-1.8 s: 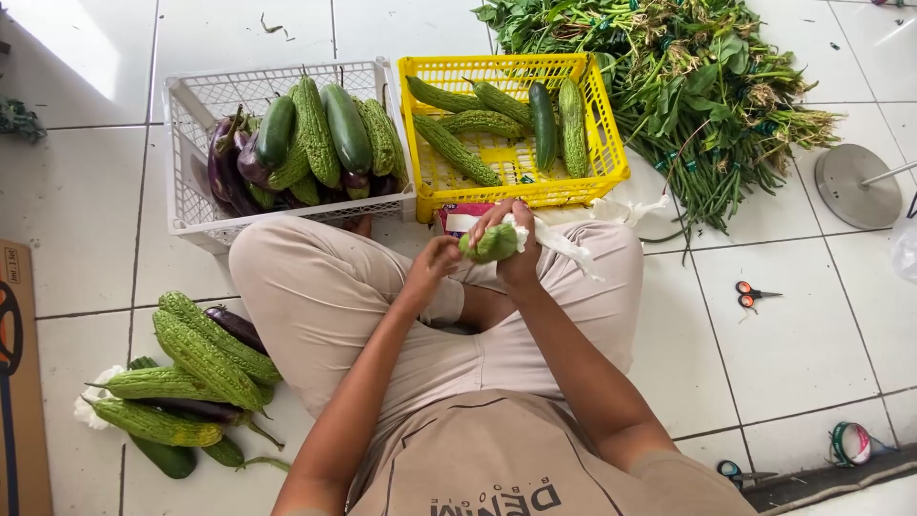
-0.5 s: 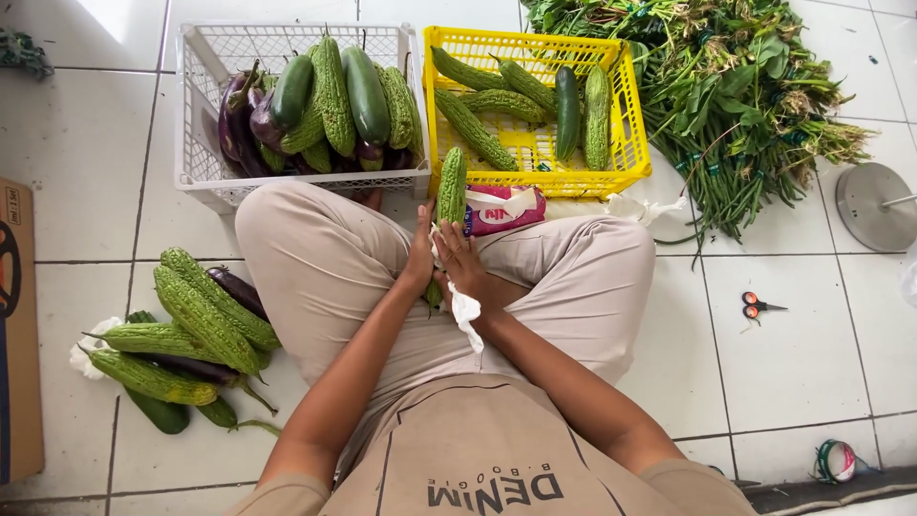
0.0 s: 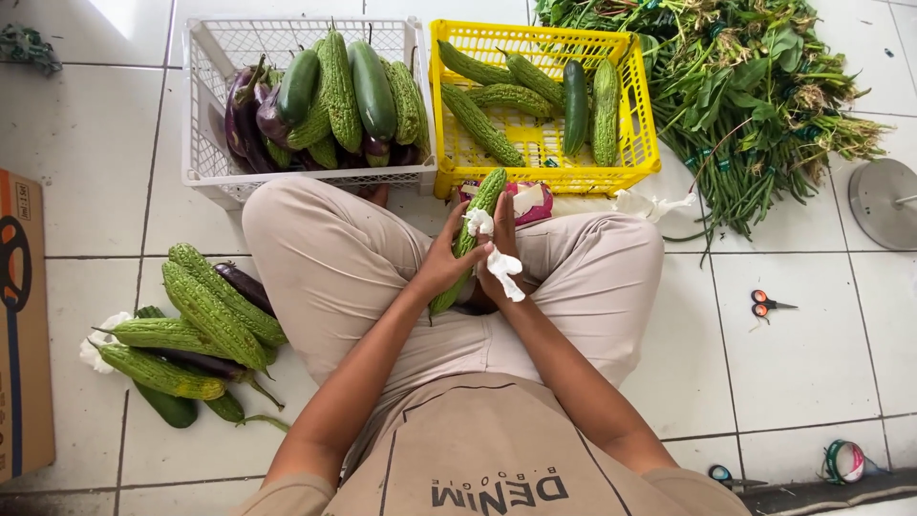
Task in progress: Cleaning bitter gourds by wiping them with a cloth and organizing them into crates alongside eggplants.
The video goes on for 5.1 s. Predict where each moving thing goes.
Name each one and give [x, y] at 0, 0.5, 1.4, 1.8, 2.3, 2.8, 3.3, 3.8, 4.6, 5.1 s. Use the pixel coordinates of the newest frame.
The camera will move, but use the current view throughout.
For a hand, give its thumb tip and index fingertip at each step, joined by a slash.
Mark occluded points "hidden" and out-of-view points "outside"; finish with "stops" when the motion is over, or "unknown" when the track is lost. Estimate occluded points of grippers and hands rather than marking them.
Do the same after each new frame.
green bitter gourd: [468, 238] [468, 238] [458, 240] [464, 244] [447, 235] [442, 231] [447, 227] [443, 231] [445, 240] [434, 243]
white wiping tissue: [499, 261] [494, 260] [523, 229] [491, 230] [472, 227] [474, 247] [473, 246] [434, 273] [443, 241] [429, 260]
left hand: [495, 248]/[470, 198] [502, 255]/[466, 199] [460, 240]/[477, 228] [471, 245]/[482, 229] [462, 249]/[458, 225] [461, 235]/[454, 234] [470, 244]/[425, 190] [412, 214]/[432, 203] [422, 215]/[438, 217] [419, 214]/[441, 222]
right hand: [478, 229]/[502, 192] [476, 234]/[494, 203] [512, 232]/[512, 232] [498, 229]/[495, 228] [479, 243]/[480, 234] [490, 237]/[495, 222] [467, 239]/[465, 236] [430, 270]/[436, 260] [454, 247]/[451, 231] [441, 266]/[435, 255]

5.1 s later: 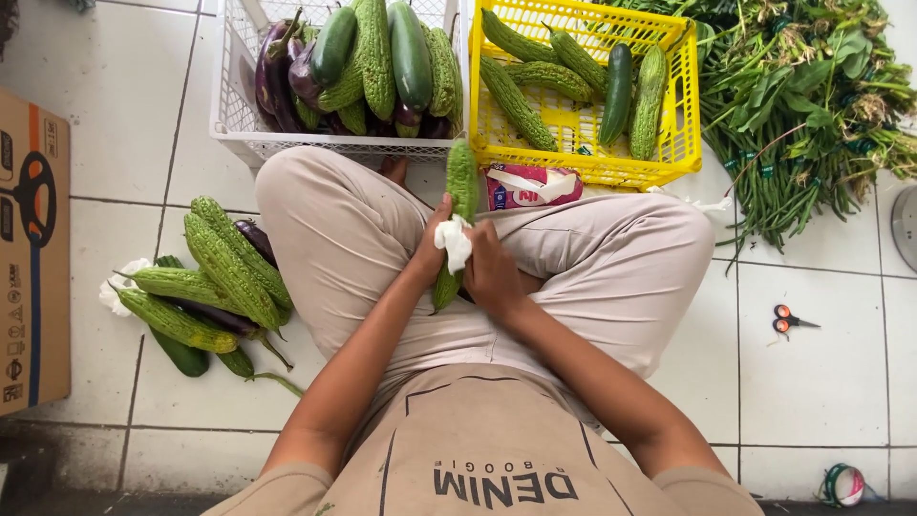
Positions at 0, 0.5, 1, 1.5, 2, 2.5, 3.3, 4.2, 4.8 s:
green bitter gourd: [457, 222] [460, 223] [463, 229] [461, 228] [460, 225] [464, 230] [480, 236] [471, 228] [483, 234]
white wiping tissue: [453, 241] [472, 155] [468, 235] [475, 230] [471, 226] [482, 249] [520, 219] [452, 314] [510, 145]
left hand: [445, 190]/[467, 200] [451, 199]/[471, 199] [458, 205]/[471, 203] [451, 193]/[459, 188] [455, 201]/[466, 195] [460, 200]/[467, 192] [488, 221]/[476, 197] [467, 223]/[482, 207] [474, 212]/[490, 214]
right hand: [465, 248]/[459, 237] [483, 165]/[480, 127] [468, 246]/[476, 229] [477, 251]/[483, 225] [472, 239]/[476, 235] [471, 250]/[479, 245] [514, 210]/[512, 214] [452, 311]/[457, 300] [515, 140]/[522, 131]

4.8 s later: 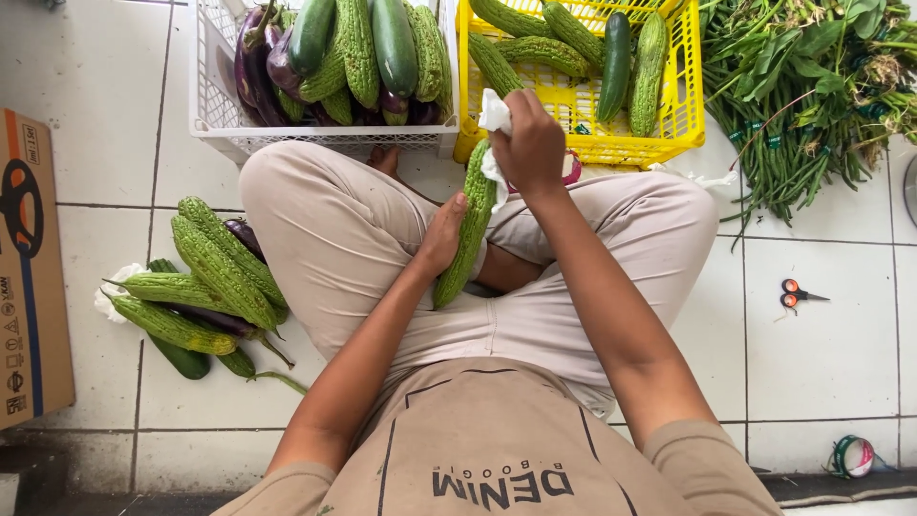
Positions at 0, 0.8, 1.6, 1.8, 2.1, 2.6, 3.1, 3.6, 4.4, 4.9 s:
green bitter gourd: [471, 221] [485, 228] [475, 203] [489, 213] [495, 209] [504, 225] [486, 210] [495, 216] [483, 202] [473, 187]
white wiping tissue: [494, 126] [521, 144] [456, 223] [475, 203] [498, 147] [498, 181] [513, 180] [526, 152] [507, 213] [461, 264]
left hand: [461, 198]/[479, 199] [509, 241]/[489, 203] [468, 229]/[477, 202] [492, 254]/[488, 230] [495, 252]/[495, 212] [496, 259]/[498, 228] [497, 242]/[488, 210] [501, 254]/[496, 219] [481, 207]/[484, 198] [459, 196]/[469, 189]
right hand: [500, 121]/[507, 111] [486, 113]/[488, 129] [442, 252]/[427, 227] [463, 207]/[459, 186] [498, 140]/[504, 144] [502, 178]/[516, 176] [509, 200]/[519, 174] [523, 161]/[536, 151] [491, 189]/[510, 205] [455, 258]/[462, 255]

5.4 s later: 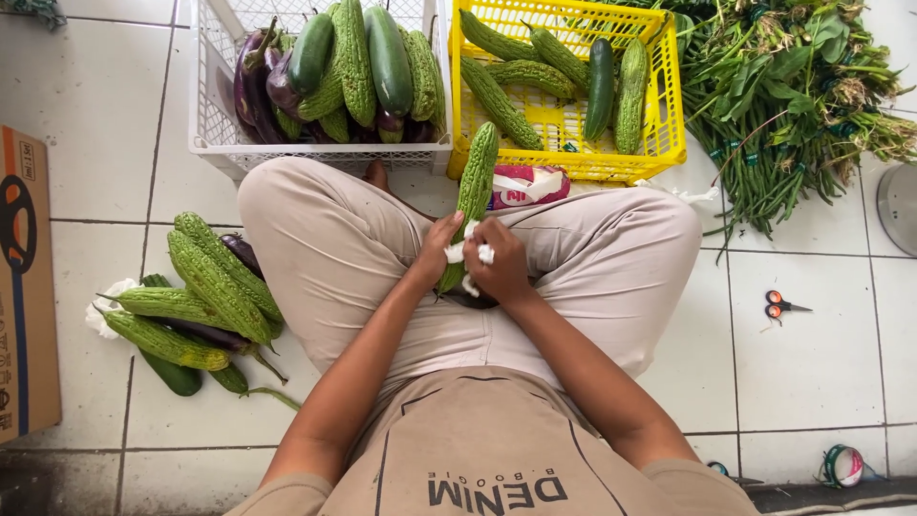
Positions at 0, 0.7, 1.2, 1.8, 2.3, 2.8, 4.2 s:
green bitter gourd: [470, 208] [473, 218] [472, 217] [474, 217] [474, 220] [486, 223] [497, 251]
white wiping tissue: [468, 249] [493, 233] [483, 238] [486, 237] [486, 240] [499, 227] [555, 197]
left hand: [456, 214]/[470, 209] [466, 227]/[468, 203] [466, 230]/[469, 206] [466, 229]/[470, 209] [469, 232]/[474, 210] [472, 235]/[479, 217] [503, 277]/[500, 254]
right hand: [470, 236]/[480, 246] [496, 213]/[498, 201] [481, 223]/[477, 211] [483, 224]/[483, 214] [483, 226]/[486, 220] [495, 210]/[513, 200] [555, 192]/[545, 196]

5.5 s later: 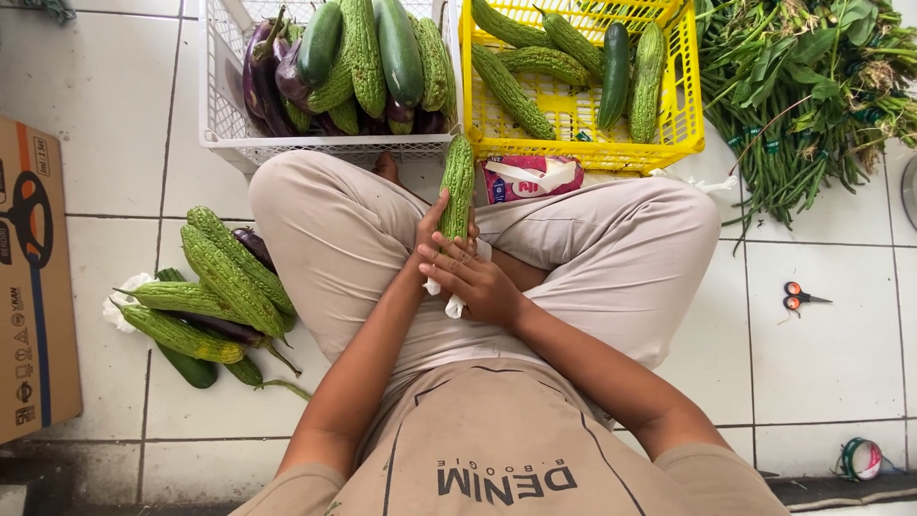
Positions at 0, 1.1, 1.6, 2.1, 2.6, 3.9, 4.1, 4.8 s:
green bitter gourd: [454, 215] [477, 232] [472, 165] [489, 83] [433, 90] [427, 59] [443, 89] [443, 89]
white wiping tissue: [450, 291] [502, 231] [498, 240] [518, 157] [488, 151] [448, 82] [454, 79] [582, 161]
left hand: [434, 191]/[472, 194] [492, 215]/[489, 199] [476, 162]/[475, 142] outside [384, 1]/outside [414, 64]/[424, 34] [426, 66]/[431, 54] [528, 167]/[552, 105]
right hand: [437, 283]/[417, 267] [502, 219]/[494, 210] [489, 231]/[481, 209] [512, 139]/[493, 187] [468, 140]/[463, 151] [429, 72]/[431, 83] [439, 69]/[441, 78] [571, 137]/[584, 156]

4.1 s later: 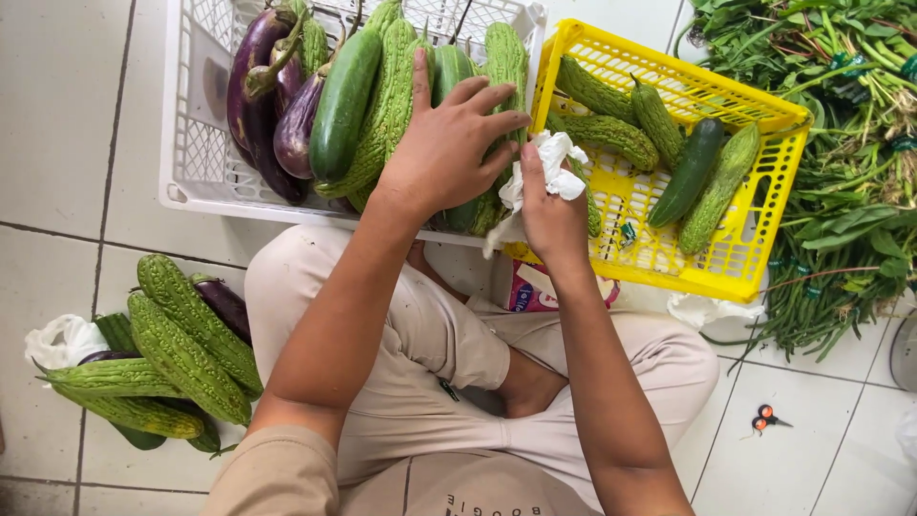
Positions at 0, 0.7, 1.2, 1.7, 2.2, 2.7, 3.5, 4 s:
white wiping tissue: [545, 172] [669, 313] [654, 296] [638, 249] [629, 197] [588, 190] [602, 198] [717, 267]
green bitter gourd: [585, 193] [585, 193] [585, 193] [585, 193] [585, 193] [577, 162] [590, 174] [701, 233]
left hand: [511, 147]/[519, 120] [617, 358]/[678, 295] [615, 305]/[637, 285] [620, 255]/[632, 222] [606, 231]/[610, 190] [585, 220]/[589, 183] [611, 230]/[613, 198] [667, 234]/[645, 190]
right hand: [528, 159]/[522, 153] [672, 297]/[669, 290] [667, 320]/[652, 285] [659, 265]/[656, 282] [626, 201]/[642, 176] [583, 226]/[608, 172] [603, 227]/[616, 186] [699, 281]/[718, 229]

